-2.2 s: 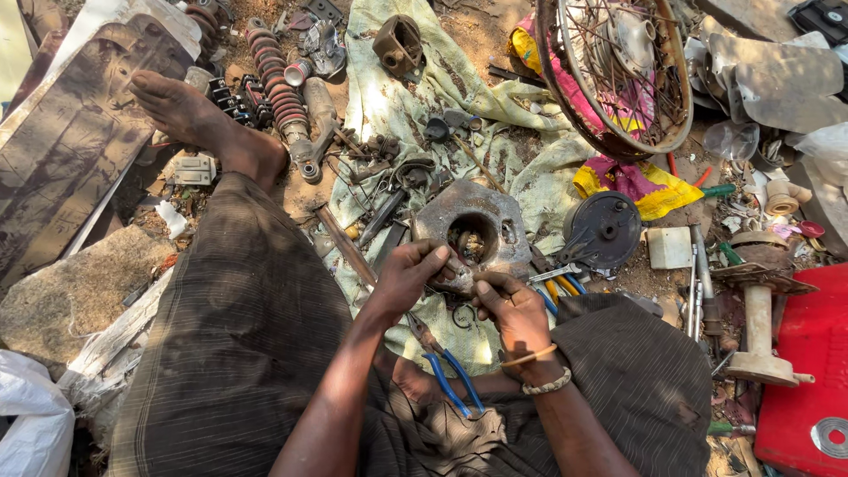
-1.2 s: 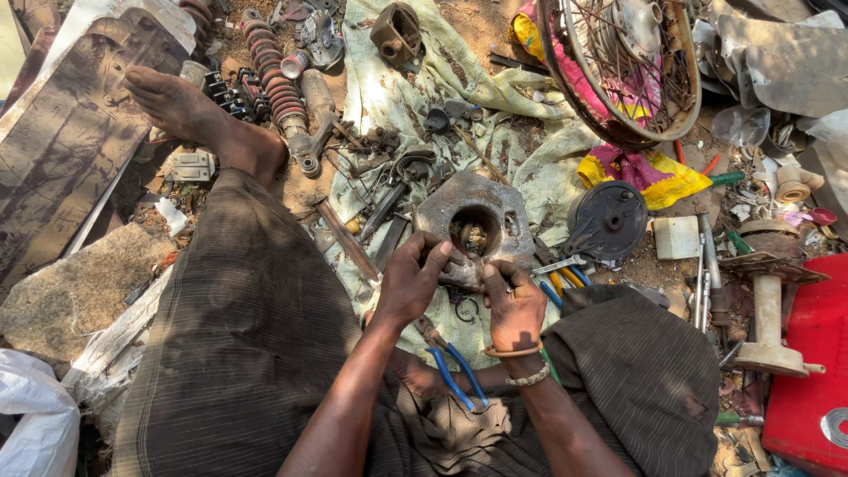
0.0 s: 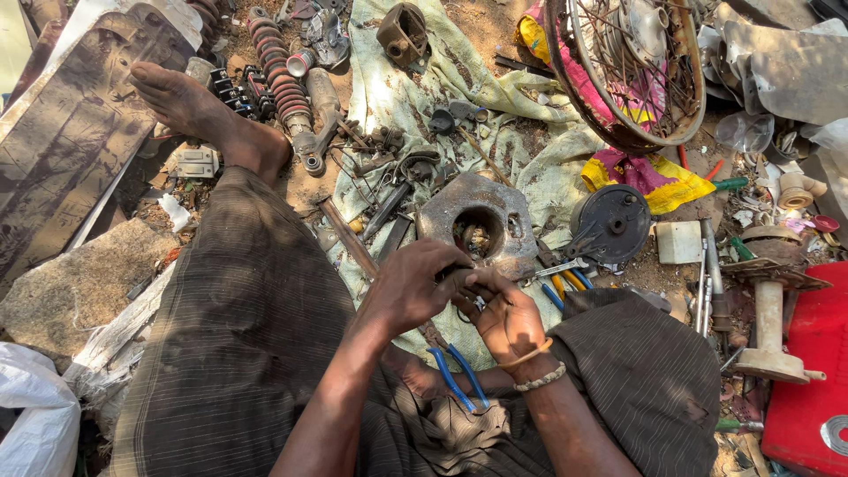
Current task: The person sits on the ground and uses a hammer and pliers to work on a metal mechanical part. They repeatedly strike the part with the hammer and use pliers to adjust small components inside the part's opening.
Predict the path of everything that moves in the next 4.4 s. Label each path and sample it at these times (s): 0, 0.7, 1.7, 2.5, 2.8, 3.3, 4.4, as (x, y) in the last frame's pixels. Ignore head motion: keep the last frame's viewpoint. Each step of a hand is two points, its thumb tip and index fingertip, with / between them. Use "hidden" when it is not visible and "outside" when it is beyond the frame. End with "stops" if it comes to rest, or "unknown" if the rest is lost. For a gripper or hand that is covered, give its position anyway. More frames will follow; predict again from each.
blue-handled pliers: (445, 354) (445, 354) (445, 354) (445, 354) (445, 354) (445, 354) (492, 381)
small cylindrical metal part: (457, 278) (447, 269) (254, 202) (276, 218) (196, 235) (275, 220) (418, 279)
left hand: (468, 273)/(464, 264) (458, 264)/(451, 277) (244, 201)/(248, 189) (251, 203)/(269, 214) (170, 230)/(197, 231) (262, 219)/(264, 221) (416, 274)/(428, 279)
right hand: (495, 272)/(477, 271) (494, 274)/(465, 281) (476, 207)/(482, 192) (554, 294)/(556, 283) (569, 284)/(574, 279) (557, 286)/(568, 281) (500, 390)/(480, 390)

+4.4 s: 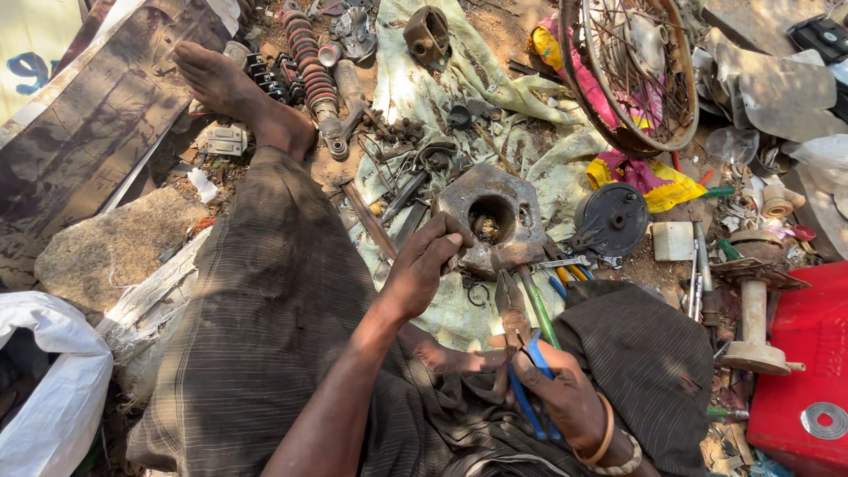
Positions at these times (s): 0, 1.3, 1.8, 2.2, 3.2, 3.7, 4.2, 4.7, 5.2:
blue-handled pliers: (522, 347) (508, 341) (496, 361) (492, 364) (472, 330) (434, 355) stops
small cylindrical metal part: (457, 246) (473, 266) (473, 279) (471, 281) (458, 263) (439, 259) (419, 255) hidden hidden
left hand: (457, 240)/(466, 248) (458, 240)/(491, 259) (459, 242)/(472, 277) (458, 244)/(466, 280) (435, 223)/(466, 247) (520, 286)/(511, 274) (426, 206)/(441, 232) (474, 289)/(473, 272) outside
right hand: (527, 358)/(505, 362) (498, 358)/(499, 373) (488, 368)/(480, 391) (493, 374)/(464, 388) (477, 317)/(481, 304) (514, 277)/(517, 266) (523, 256)/(459, 263) (513, 239)/(469, 251) (447, 214)/(442, 216)

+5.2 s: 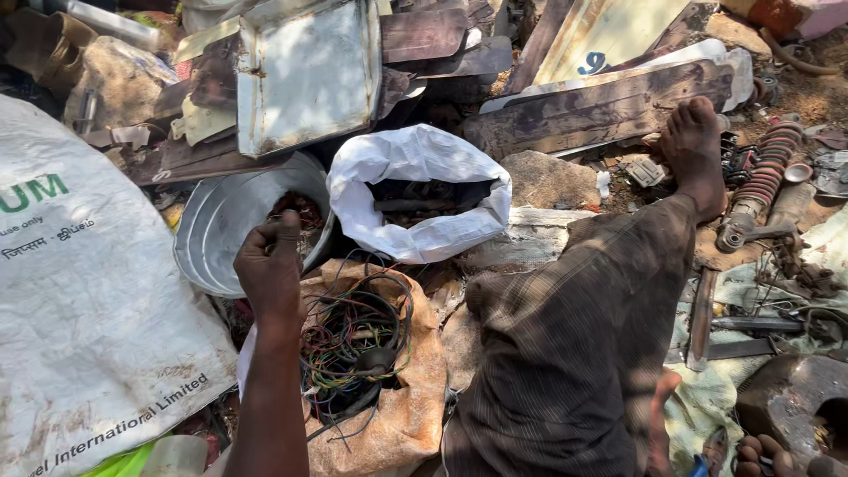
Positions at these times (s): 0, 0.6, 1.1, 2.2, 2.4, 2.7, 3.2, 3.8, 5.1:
grimy ridged metal fitting: hidden hidden hidden hidden hidden hidden (818, 213) outside outside
metal wristwatch: (844, 336) (844, 336) (844, 336) (844, 336) (844, 336) outside outside stops
left hand: (290, 205)/(293, 221) (243, 193)/(247, 183) (514, 291)/(512, 270) (765, 349)/(754, 339) (818, 330)/(807, 321) outside (805, 229)/(806, 206) (846, 385)/outside outside
right hand: (771, 392)/(758, 387) (766, 419)/(759, 412) (722, 340)/(720, 346) outside outside outside outside outside (821, 405)/(815, 406)

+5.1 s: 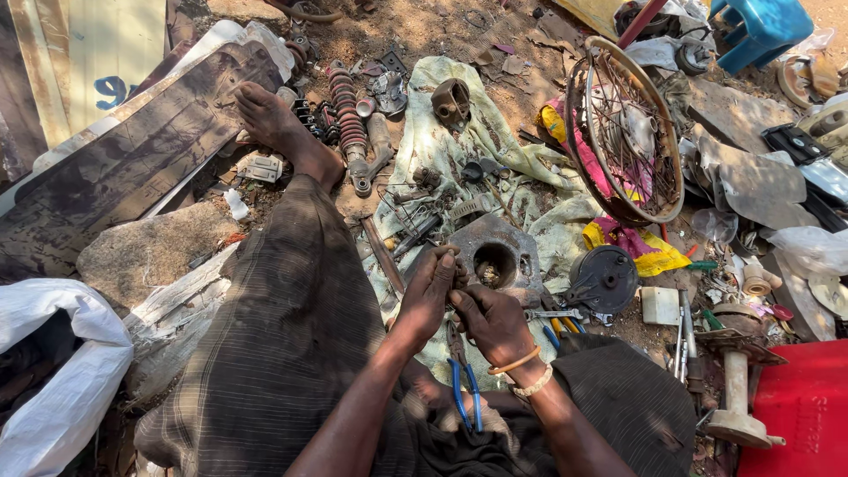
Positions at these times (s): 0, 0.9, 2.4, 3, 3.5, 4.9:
grimy ridged metal fitting: (458, 276) (450, 294) stops
left hand: (445, 260)/(457, 256) (440, 253)/(441, 278) (441, 255)/(443, 262) (445, 258)/(446, 268) (439, 257)/(441, 274) (444, 260)/(442, 281)

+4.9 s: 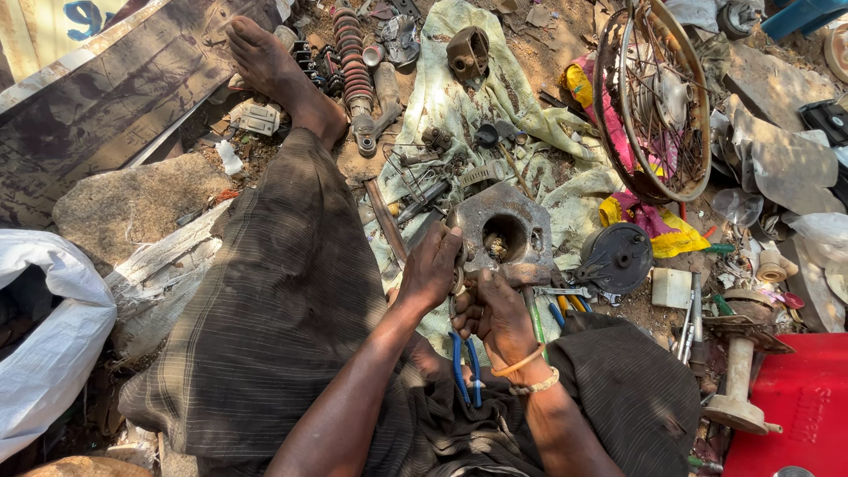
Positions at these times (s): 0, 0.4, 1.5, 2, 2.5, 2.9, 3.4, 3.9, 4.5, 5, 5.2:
grimy ridged metal fitting: (460, 274) (462, 277) (458, 279) (470, 273) (478, 267) stops
left hand: (457, 233)/(451, 254) (457, 232)/(450, 254) (450, 231)/(445, 241) (480, 244)/(471, 256) (499, 265)/(470, 263) (498, 272)/(476, 257) (498, 271)/(481, 261) stops
right hand: (479, 285)/(469, 283) (476, 290)/(471, 281) (478, 292)/(472, 283) (471, 279)/(456, 295) (480, 285)/(472, 286) (490, 279)/(477, 287) stops

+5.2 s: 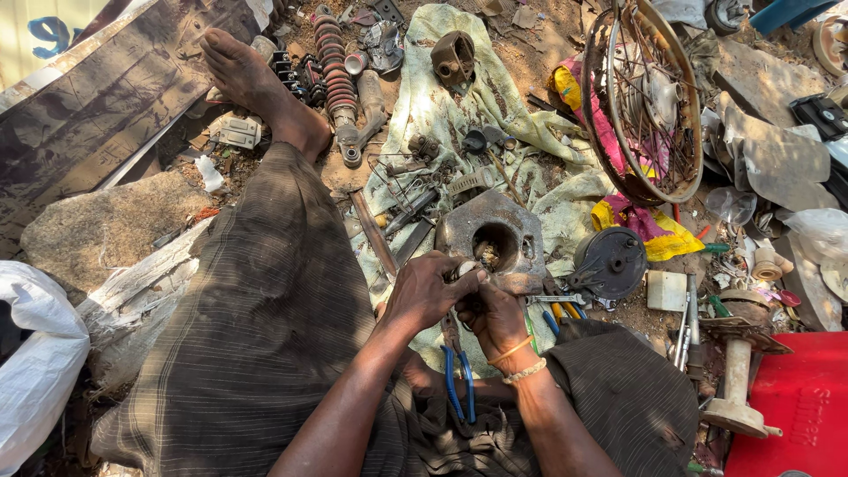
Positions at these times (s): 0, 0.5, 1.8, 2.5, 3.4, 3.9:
grimy ridged metal fitting: (470, 272) (462, 260) (445, 243) (459, 203) (450, 256) (487, 292)
left hand: (485, 276)/(466, 270) (477, 260)/(459, 263) (437, 224)/(456, 236) (438, 186)/(466, 207) (470, 244)/(468, 259) (493, 312)/(485, 275)
right hand: (484, 277)/(469, 287) (482, 280)/(474, 276) (506, 271)/(493, 263) (482, 258)/(481, 238) (510, 279)/(478, 272) (513, 276)/(483, 265)

